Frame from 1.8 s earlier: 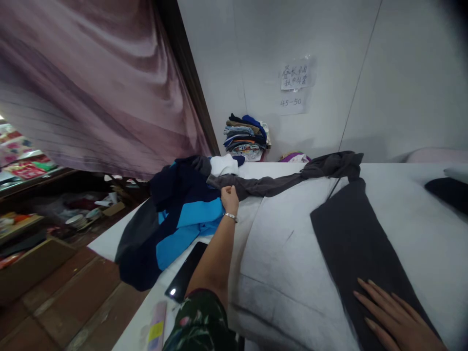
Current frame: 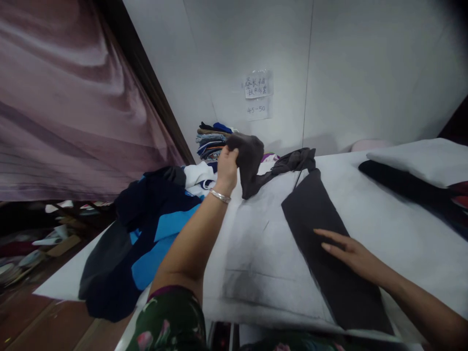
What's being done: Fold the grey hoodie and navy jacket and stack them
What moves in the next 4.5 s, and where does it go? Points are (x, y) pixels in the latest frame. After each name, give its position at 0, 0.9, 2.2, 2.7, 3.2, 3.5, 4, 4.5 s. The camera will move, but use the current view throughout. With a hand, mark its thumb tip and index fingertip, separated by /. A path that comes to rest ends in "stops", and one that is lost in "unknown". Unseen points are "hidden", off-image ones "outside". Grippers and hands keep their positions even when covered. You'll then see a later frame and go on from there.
grey hoodie: (284, 230) (291, 233) (317, 223) (308, 226) (307, 227) (307, 227) (311, 223) (323, 235)
left hand: (239, 149)/(240, 142) (243, 235)/(240, 223) (325, 250)/(326, 247) (276, 211)/(288, 214) (276, 188)/(281, 190) (280, 193)/(279, 191) (282, 250)/(281, 245) (319, 284)/(323, 286)
right hand: (322, 245)/(312, 231) (304, 167)/(302, 165) (348, 112)/(332, 126) (314, 260)/(293, 255) (320, 270)/(295, 262) (304, 296)/(294, 275) (319, 239)/(312, 240) (327, 240)/(311, 233)

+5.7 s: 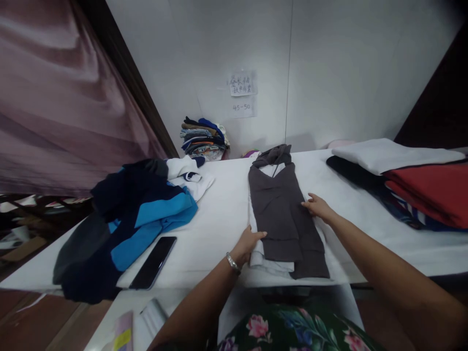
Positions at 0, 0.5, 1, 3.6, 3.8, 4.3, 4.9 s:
grey hoodie: (282, 213) (260, 216) (245, 219) (274, 207) (275, 206) (281, 212) (281, 212)
right hand: (302, 202)/(309, 194) (291, 202)/(300, 193) (289, 175)/(300, 169) (361, 179)/(366, 176) (360, 191)/(368, 182) (328, 228)/(310, 218) (340, 241)/(324, 234)

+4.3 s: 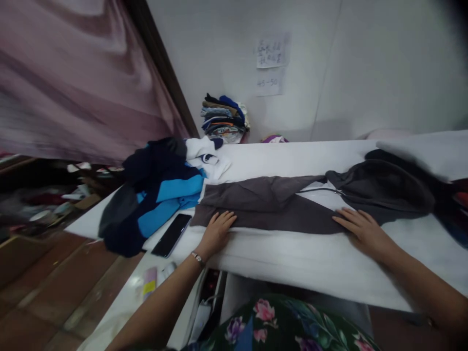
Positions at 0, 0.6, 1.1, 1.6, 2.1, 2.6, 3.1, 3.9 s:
grey hoodie: (300, 203) (300, 203) (301, 219) (296, 218) (285, 214) (285, 214) (285, 214) (280, 210)
left hand: (225, 233)/(237, 217) (208, 235)/(223, 221) (209, 206)/(208, 199) (203, 196)/(201, 196) (239, 197)/(236, 188) (241, 197)/(233, 190) (234, 192)/(229, 186) (242, 184)/(241, 180)
right hand: (351, 234)/(332, 219) (365, 251)/(346, 240) (309, 230)/(297, 218) (274, 226)/(268, 215) (268, 210)/(265, 197) (288, 201)/(293, 192) (291, 189)/(297, 183) (312, 184)/(310, 182)

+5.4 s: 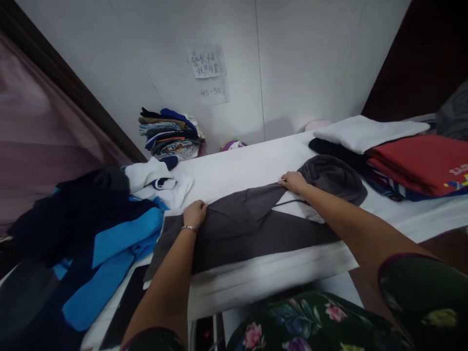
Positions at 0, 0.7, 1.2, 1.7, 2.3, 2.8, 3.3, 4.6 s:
grey hoodie: (256, 222) (261, 221) (265, 220) (280, 219) (280, 219) (277, 225) (272, 223) (249, 218)
left hand: (206, 204)/(205, 206) (243, 232)/(245, 224) (236, 237)/(242, 232) (217, 211)/(209, 206) (202, 225)/(195, 219) (174, 225)/(165, 224) (182, 216)/(173, 212) (207, 223)/(213, 216)
right hand: (278, 181)/(281, 181) (282, 196)/(276, 194) (287, 197)/(282, 198) (242, 216)/(244, 202) (249, 217)/(252, 203) (250, 218)/(250, 203) (248, 218)/(246, 206) (366, 157)/(366, 158)

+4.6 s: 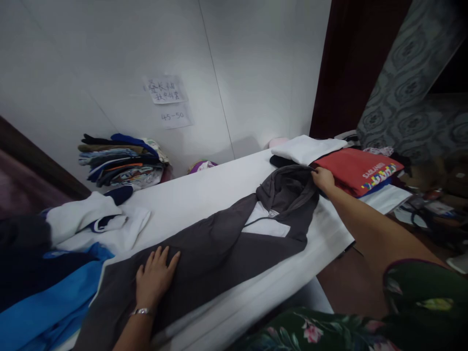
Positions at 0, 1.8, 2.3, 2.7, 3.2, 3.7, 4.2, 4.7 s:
right hand: (312, 170)/(313, 171) (319, 213)/(308, 198) (327, 170)/(321, 171) (324, 177)/(312, 181) (313, 202)/(313, 194) (313, 190)/(317, 198) (319, 197)/(317, 196) (302, 195)/(301, 191)

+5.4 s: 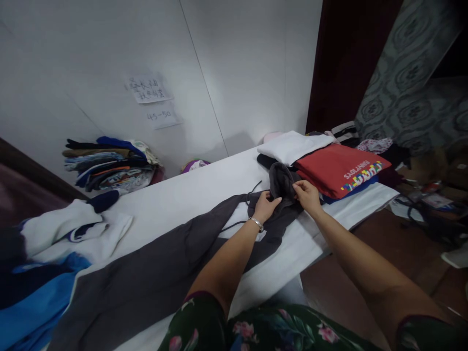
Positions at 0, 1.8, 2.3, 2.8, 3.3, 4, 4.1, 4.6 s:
grey hoodie: (201, 252) (201, 253) (200, 256) (198, 256) (183, 270) (176, 278) (169, 279) (169, 279)
left hand: (279, 199)/(270, 193) (295, 213)/(292, 212) (281, 183)/(280, 185) (281, 182)/(282, 179) (230, 205)/(234, 198) (194, 232)/(188, 225) (214, 231)/(213, 215) (213, 235)/(215, 226)
right hand: (293, 184)/(294, 188) (300, 192)/(300, 188) (302, 197)/(302, 188) (304, 184)/(287, 186) (273, 190)/(265, 184) (222, 252)/(222, 233) (220, 250)/(217, 227) (224, 238)/(222, 220)

